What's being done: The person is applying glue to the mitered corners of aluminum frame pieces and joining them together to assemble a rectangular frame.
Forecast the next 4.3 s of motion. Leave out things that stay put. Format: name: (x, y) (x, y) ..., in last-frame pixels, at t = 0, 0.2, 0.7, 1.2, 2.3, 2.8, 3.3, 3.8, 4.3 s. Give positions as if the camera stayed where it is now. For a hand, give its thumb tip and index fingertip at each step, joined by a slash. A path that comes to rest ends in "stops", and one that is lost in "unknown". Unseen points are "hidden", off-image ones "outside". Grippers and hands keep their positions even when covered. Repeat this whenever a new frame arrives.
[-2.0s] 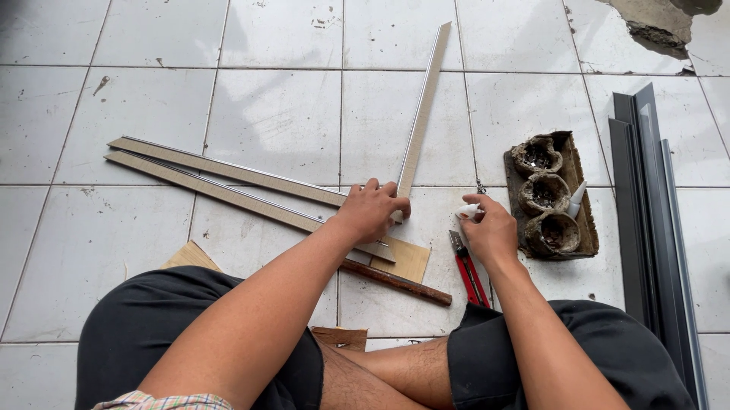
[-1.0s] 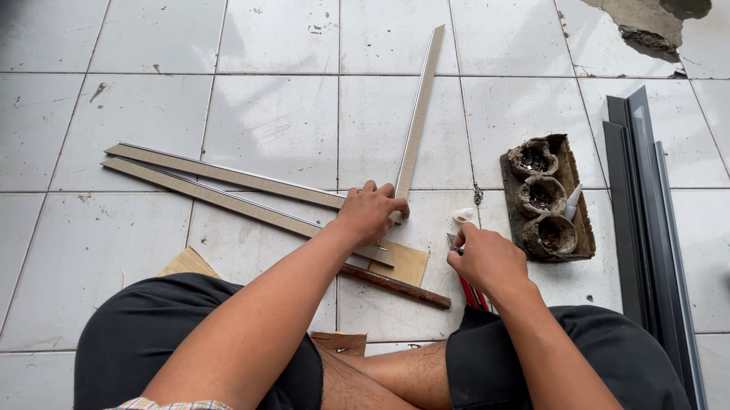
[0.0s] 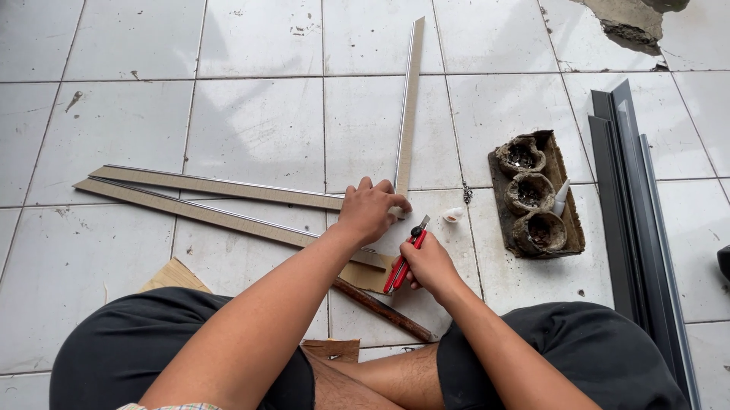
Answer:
L-shaped beige frame section: (285, 196) (291, 193) (296, 192) (297, 192) (299, 193) (283, 198) (285, 203) (304, 222) (308, 251)
red utility knife: (406, 255) (406, 248) (399, 243) (398, 243) (398, 243) (438, 260) (430, 272) (449, 298) (449, 298)
left hand: (392, 216)/(402, 209) (401, 210)/(411, 203) (406, 206)/(417, 199) (407, 205)/(418, 200) (408, 206)/(418, 199) (401, 216)/(404, 208) (398, 229)/(399, 192) (408, 244)/(397, 226) (355, 274)/(344, 283)
right hand: (405, 246)/(406, 248) (402, 244)/(403, 245) (406, 228)/(400, 240) (405, 228)/(396, 240) (405, 227)/(395, 244) (446, 275)/(444, 276) (440, 272)/(429, 257) (438, 227)/(423, 240) (421, 255)/(417, 253)

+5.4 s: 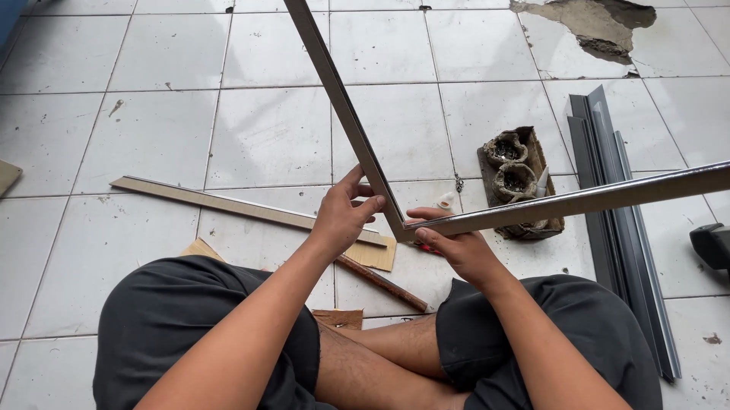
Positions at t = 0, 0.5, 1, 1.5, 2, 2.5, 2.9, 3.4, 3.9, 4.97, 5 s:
L-shaped beige frame section: (372, 171) (364, 161) (350, 137) (341, 132) (335, 140) (338, 138) (337, 137) (338, 138) (341, 138) (334, 138) (332, 137)
small white glue bottle: (445, 202) (445, 202) (445, 202) (443, 183) (423, 195) (419, 196) (422, 190) (418, 193) (418, 193) (429, 204) (430, 205)
left hand: (381, 199)/(368, 165) (391, 222)/(386, 169) (374, 202)/(371, 172) (381, 204)/(376, 180) (391, 203)/(376, 186) (394, 203)/(377, 186) (394, 204)/(377, 187) (393, 204)/(376, 187) (392, 206)/(378, 188) (381, 202)/(368, 178) (381, 202)/(367, 176)
right hand: (417, 234)/(412, 212) (388, 220)/(387, 199) (466, 199)/(464, 181) (437, 185)/(434, 180) (417, 201)/(409, 195) (412, 203)/(405, 197) (414, 199)/(407, 193) (412, 202)/(406, 198) (410, 201)/(404, 200) (433, 203)/(432, 165) (423, 211)/(421, 169)

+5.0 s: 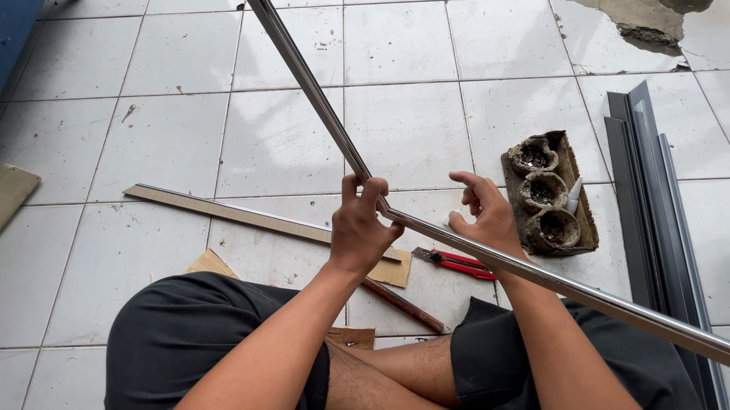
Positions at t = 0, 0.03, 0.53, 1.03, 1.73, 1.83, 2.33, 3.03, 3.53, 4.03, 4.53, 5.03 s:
L-shaped beige frame section: (348, 151) (346, 150) (372, 154) (490, 190) (497, 169) (484, 169) (309, 163) (293, 186) stops
small white glue bottle: (450, 224) (450, 224) (450, 224) (450, 224) hidden hidden hidden (425, 221) (422, 219) (421, 219) (423, 222) (425, 225)
left hand: (397, 219)/(383, 194) (398, 218)/(383, 193) (417, 242)/(398, 179) (422, 278)/(429, 200) (418, 245)/(423, 195) (414, 240)/(419, 189) (374, 199)/(363, 185) (367, 203)/(356, 203) stops
right hand: (454, 220)/(453, 179) (442, 230)/(441, 184) (451, 198)/(430, 197) (476, 180)/(458, 179) (447, 188)/(444, 185) (431, 193)/(431, 186) (452, 207)/(449, 181) (419, 229)/(419, 231) (416, 228)/(416, 224) (415, 227)/(415, 223) (416, 227)/(417, 225) (417, 230)/(420, 228)

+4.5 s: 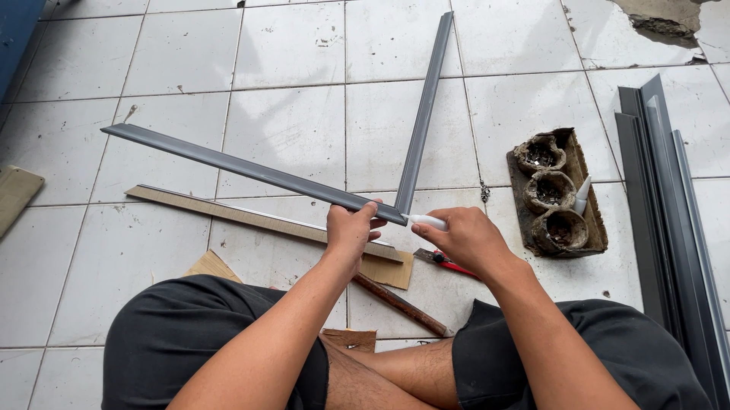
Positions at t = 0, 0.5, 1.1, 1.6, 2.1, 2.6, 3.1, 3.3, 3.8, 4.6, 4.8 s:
L-shaped beige frame section: (297, 186) (296, 183) (293, 177) (299, 183) (295, 184) (292, 170) (420, 164) (490, 176) (338, 184) (327, 156) (327, 156)
small white glue bottle: (428, 223) (430, 227) (464, 222) hidden hidden hidden hidden hidden hidden (460, 228) (460, 228)
left hand: (372, 209)/(356, 207) (371, 209)/(355, 206) (371, 206)/(356, 201) (373, 208)/(360, 205) (372, 208)/(359, 207) (367, 201)/(353, 199) (404, 196)/(416, 180) (380, 193)/(384, 191) (384, 213)/(383, 212) (368, 212)/(372, 203) (366, 211)/(372, 202)
right hand: (421, 229)/(422, 226) (421, 232)/(424, 229) (463, 235)/(456, 219) (444, 211)/(441, 216) (398, 234)/(398, 208) (403, 233)/(417, 242) (417, 216)/(423, 205) (431, 214)/(426, 203) (430, 213)/(410, 217) (390, 258)/(395, 230) (389, 263)/(388, 241)

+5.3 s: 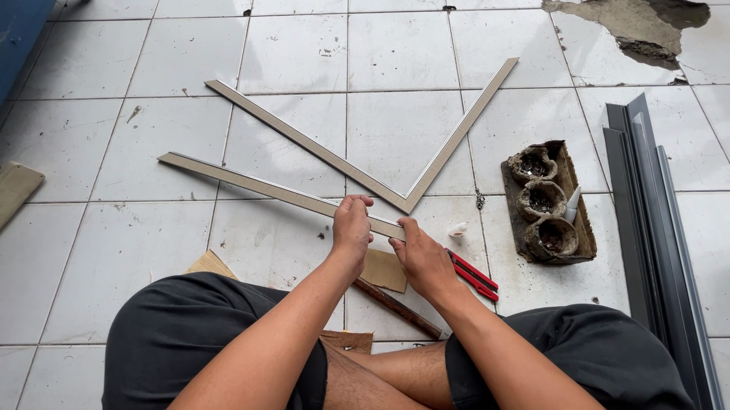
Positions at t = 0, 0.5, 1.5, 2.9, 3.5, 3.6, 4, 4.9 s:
long beige frame strip: (276, 191) (293, 173) (291, 176) (291, 176) (291, 176) (291, 176) (291, 176) (276, 166)
short beige frame strip: (686, 262) (686, 262) (686, 262) (686, 262) (701, 258) (699, 257) outside (443, 191)
left hand: (363, 210)/(373, 203) (380, 206)/(390, 208) (413, 213)/(399, 219) (388, 227)/(384, 217) (385, 219)/(388, 219) (387, 219)/(390, 218) (389, 211)/(391, 214) (383, 242)/(385, 218)
right hand: (398, 238)/(402, 224) (404, 242)/(403, 213) (413, 215)/(431, 218) (505, 216)/(502, 218) (710, 331)/(725, 334) (710, 336)/(717, 341) outside (405, 254)/(435, 228)

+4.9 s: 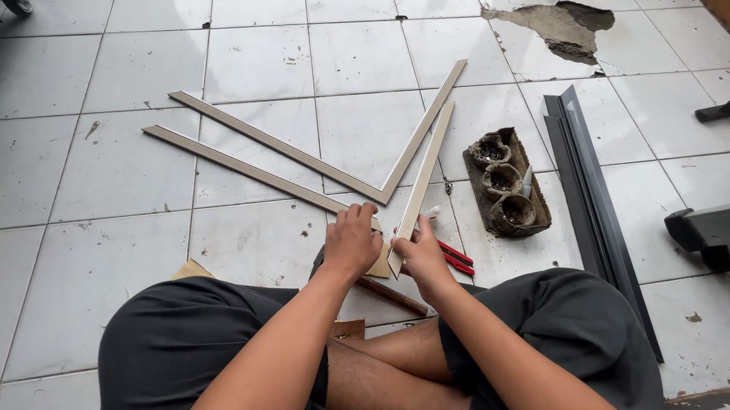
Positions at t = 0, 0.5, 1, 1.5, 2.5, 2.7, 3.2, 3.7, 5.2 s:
long beige frame strip: (257, 173) (263, 176) (264, 178) (258, 190) (260, 185) (261, 185) (261, 182) stops
short beige frame strip: (423, 182) (428, 161) (426, 138) (419, 135) stops
red utility knife: (454, 257) (454, 257) (454, 257) (454, 257) (454, 257) (454, 257) (454, 257) (454, 257) (410, 224)
left hand: (372, 234)/(371, 212) (367, 220)/(373, 196) (369, 225)/(367, 209) (373, 226)/(371, 214) (374, 226)/(376, 213) (373, 226)/(377, 213) (373, 227)/(373, 214) (374, 227)/(377, 213) (377, 225)/(391, 221)
right hand: (395, 242)/(419, 217) (405, 221)/(416, 213) (403, 211)/(410, 205) (393, 214)/(399, 221) (395, 214)/(395, 230) (393, 215)/(394, 232) (394, 216)/(394, 233) (393, 216)/(393, 232) (402, 234)/(404, 232)

